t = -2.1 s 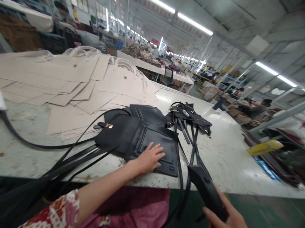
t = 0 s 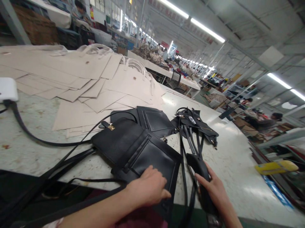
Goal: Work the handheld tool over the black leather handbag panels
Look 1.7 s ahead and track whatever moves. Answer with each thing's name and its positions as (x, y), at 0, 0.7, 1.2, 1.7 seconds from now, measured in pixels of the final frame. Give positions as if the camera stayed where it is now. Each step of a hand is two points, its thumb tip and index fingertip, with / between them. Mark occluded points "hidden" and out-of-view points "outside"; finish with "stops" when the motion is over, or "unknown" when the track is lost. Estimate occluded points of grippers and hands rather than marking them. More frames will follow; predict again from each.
black handheld tool with ribbed hose: (202, 176) (191, 166) (192, 168) (178, 156)
left hand: (170, 193)/(165, 184) (174, 162)/(178, 147) (174, 163)/(178, 146) (161, 208)/(165, 188)
right hand: (198, 173)/(202, 161) (189, 167)/(188, 155) (190, 169)/(187, 157) (174, 160)/(179, 145)

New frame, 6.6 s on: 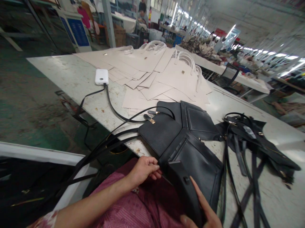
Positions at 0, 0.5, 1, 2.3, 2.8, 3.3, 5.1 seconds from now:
black handheld tool with ribbed hose: (186, 189) (184, 186) (173, 193) hidden (186, 189) (187, 177) (185, 189)
left hand: (161, 167)/(160, 170) (162, 162)/(161, 169) (160, 164)/(159, 170) (165, 165)/(164, 173) (167, 163)/(166, 169) (167, 161)/(165, 166) (166, 161)/(168, 160)
right hand: (186, 211)/(189, 179) (183, 206)/(188, 176) (176, 219)/(178, 182) unknown

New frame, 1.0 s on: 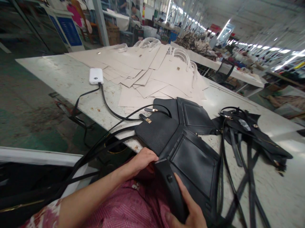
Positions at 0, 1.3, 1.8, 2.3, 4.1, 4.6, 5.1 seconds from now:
black handheld tool with ribbed hose: (172, 187) hidden (184, 183) (184, 170) (182, 182) (177, 194) (173, 194)
left hand: (158, 160)/(158, 166) (162, 160)/(163, 169) (164, 158)/(164, 164) (164, 156)/(163, 162) (164, 156)/(166, 155) (165, 157)/(166, 161) (163, 154)/(162, 164)

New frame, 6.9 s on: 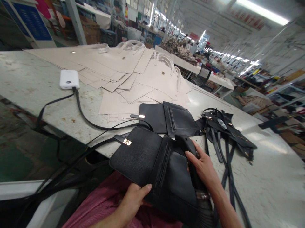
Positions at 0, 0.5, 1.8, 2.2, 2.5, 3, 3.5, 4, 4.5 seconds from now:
black handheld tool with ribbed hose: (190, 152) (176, 153) (171, 156) (217, 194) (221, 189) (211, 171) (192, 167) (177, 148) (197, 169)
left hand: (154, 185)/(155, 182) (153, 187)/(154, 195) (148, 184)/(155, 198) (150, 187)/(152, 183) (159, 157)/(163, 147) (160, 163)/(174, 152) (167, 169)/(173, 160) (162, 174)/(170, 174) (166, 178)/(165, 178)
right hand: (186, 153)/(189, 142) (175, 152)/(173, 141) (170, 158)/(173, 144) (217, 198)/(216, 185) (221, 187)/(216, 177) (213, 170)/(211, 162) (192, 172)/(194, 156) (175, 148)/(173, 138) (197, 173)/(199, 158)

